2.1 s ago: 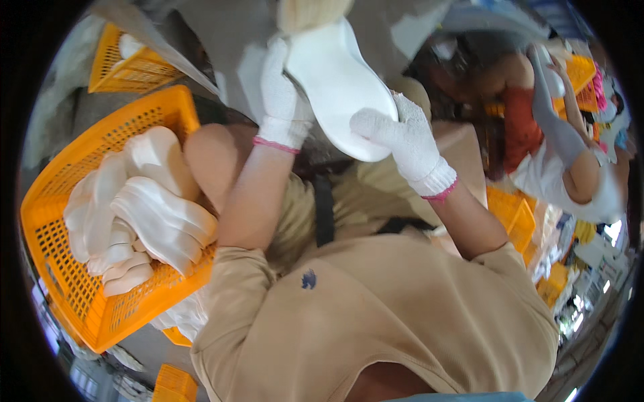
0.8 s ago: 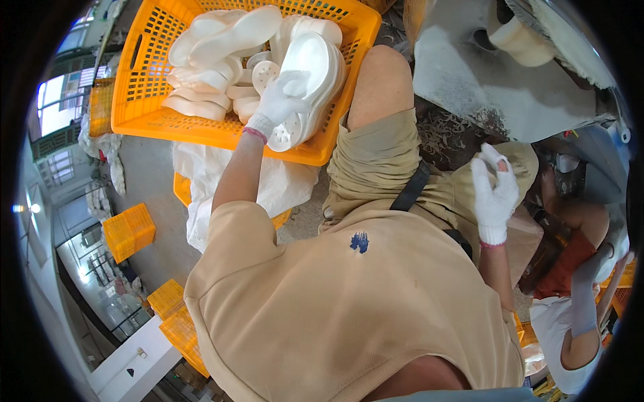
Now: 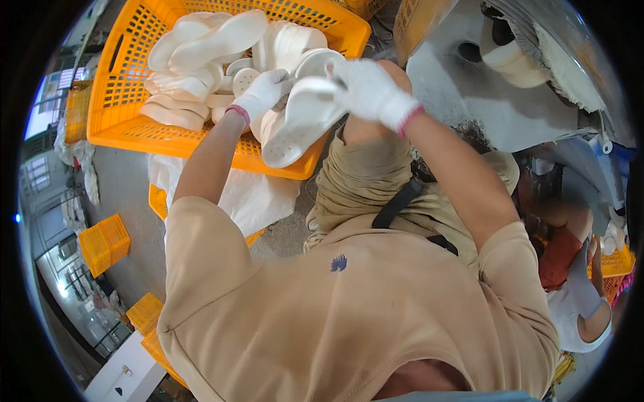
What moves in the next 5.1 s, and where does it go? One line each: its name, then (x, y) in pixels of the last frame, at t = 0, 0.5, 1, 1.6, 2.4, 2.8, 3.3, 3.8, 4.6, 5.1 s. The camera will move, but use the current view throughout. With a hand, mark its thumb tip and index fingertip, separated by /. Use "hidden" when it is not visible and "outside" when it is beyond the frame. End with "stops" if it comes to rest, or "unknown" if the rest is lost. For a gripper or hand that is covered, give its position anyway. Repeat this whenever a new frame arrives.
white shoe sole: (305, 119) (507, 187) (568, 148) (527, 108) (523, 101) (549, 127) (503, 88) (509, 87) (496, 100) (503, 84)
white shoe sole: (307, 72) (307, 94) stops
left hand: (291, 85)/(285, 91) (395, 105)/(393, 79) (536, 106)/(538, 105) (467, 97)/(460, 78) (479, 80)/(461, 71) (523, 112)/(521, 112) (475, 60)/(484, 69) (495, 99)/(487, 72) (472, 52)/(490, 72) (462, 48)/(485, 58)
right hand: (330, 92)/(327, 84) (539, 233)/(545, 213) (546, 177)/(561, 167) (538, 99)/(532, 102) (535, 98)/(532, 106) (527, 165)/(529, 144) (487, 106)/(493, 103) (489, 85)/(491, 91) (475, 83)/(467, 84) (469, 91)/(487, 95)

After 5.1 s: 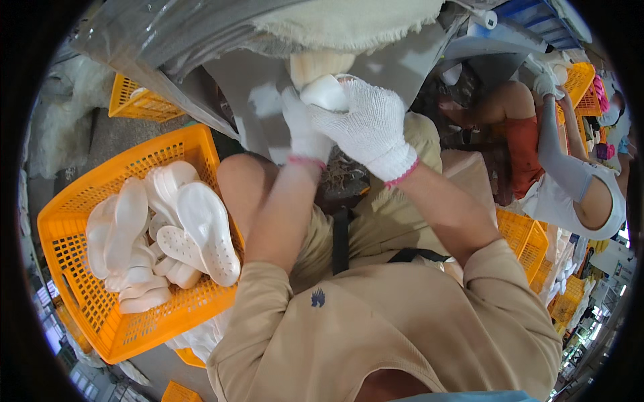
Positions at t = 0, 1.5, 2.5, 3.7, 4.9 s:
white shoe sole: (326, 92) (367, 130) (350, 135) (360, 120) (412, 83)
left hand: (282, 75)/(310, 60) (312, 73)/(333, 75) (282, 82)/(320, 71) (304, 72)/(325, 65) (362, 38)/(392, 37)
right hand: (315, 115)/(335, 97) (378, 150)/(371, 130) (353, 193)/(351, 160) (366, 150)/(358, 142) (441, 83)/(426, 79)

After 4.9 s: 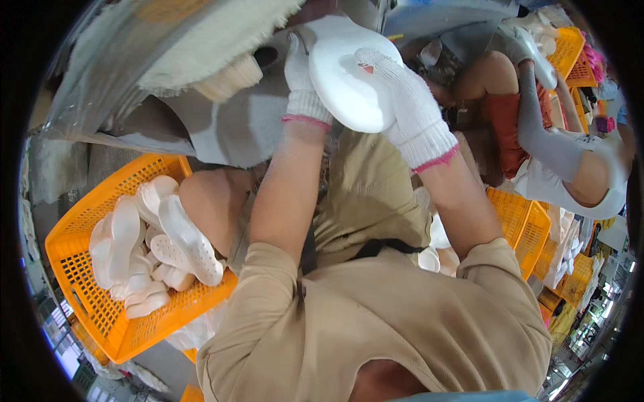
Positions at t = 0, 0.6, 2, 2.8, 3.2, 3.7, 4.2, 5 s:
white shoe sole: (347, 70) (351, 72) (354, 95) (344, 84) (344, 81) (362, 134) (321, 152) hidden
white shoe sole: (189, 239) (189, 239) (189, 239) (189, 239) (189, 239) (189, 239) (189, 239) (213, 234)
left hand: (294, 36)/(329, 27) (294, 37)/(328, 27) (298, 59)/(330, 48) (284, 49)/(316, 40) (289, 49)/(326, 36) (307, 108)/(331, 91) (277, 145)/(290, 125) (168, 255)/(166, 239)
right hand: (365, 65)/(355, 63) (365, 78)/(358, 72) (373, 106)/(367, 99) (352, 84)/(344, 77) (357, 85)/(351, 77) (395, 178)/(390, 156) (382, 191)/(374, 180) (223, 272)/(175, 210)

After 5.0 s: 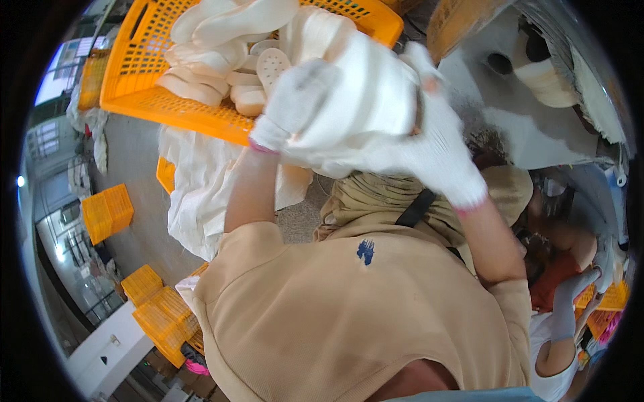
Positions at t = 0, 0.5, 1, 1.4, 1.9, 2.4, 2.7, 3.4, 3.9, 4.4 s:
white shoe sole: (352, 106) (363, 124) (389, 189) (517, 192) (543, 126) (497, 107) (499, 147) (497, 92) (531, 135) (502, 105)
white shoe sole: (274, 72) (266, 95) (282, 84) (292, 80) stops
left hand: (314, 71)/(323, 60) (290, 48)/(257, 36) (286, 48)/(274, 53) (488, 141)/(482, 130) (547, 108)/(549, 108) (497, 103)/(489, 79) (528, 146)/(525, 134) (475, 79)/(472, 51) (535, 143)/(533, 146) (517, 86)/(527, 102)
right hand: (374, 146)/(411, 62) (383, 133)/(398, 66) (454, 187)/(462, 152) (534, 252)/(543, 242) (563, 172)/(566, 165) (564, 123)/(555, 122) (559, 127)/(555, 131) (563, 117)/(560, 120) (538, 183)/(542, 166) (505, 116)/(514, 117)

